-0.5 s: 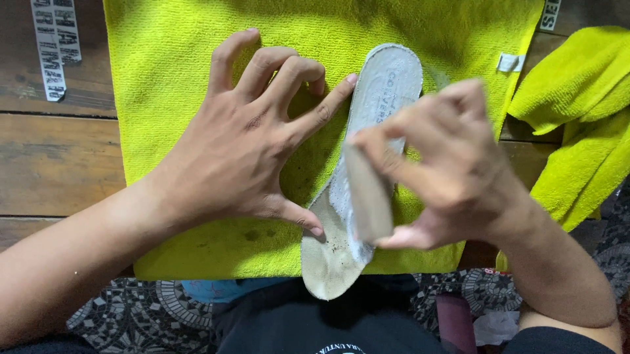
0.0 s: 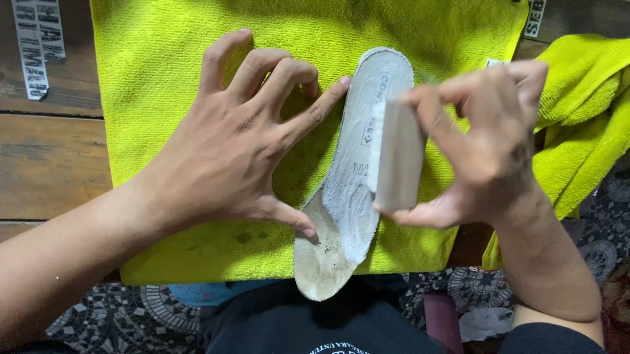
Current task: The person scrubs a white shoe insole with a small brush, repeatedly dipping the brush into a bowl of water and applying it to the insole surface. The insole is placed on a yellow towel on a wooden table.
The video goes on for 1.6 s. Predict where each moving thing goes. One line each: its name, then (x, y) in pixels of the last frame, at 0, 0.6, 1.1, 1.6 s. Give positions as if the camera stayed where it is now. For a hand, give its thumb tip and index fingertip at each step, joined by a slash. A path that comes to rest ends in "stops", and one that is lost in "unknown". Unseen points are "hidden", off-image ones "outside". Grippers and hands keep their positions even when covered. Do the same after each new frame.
small wooden scrub brush: (399, 155) (358, 225) (370, 188) (368, 202)
right hand: (371, 214)/(414, 92) (363, 274)/(342, 184) (364, 238)/(372, 141) (356, 243)/(362, 152)

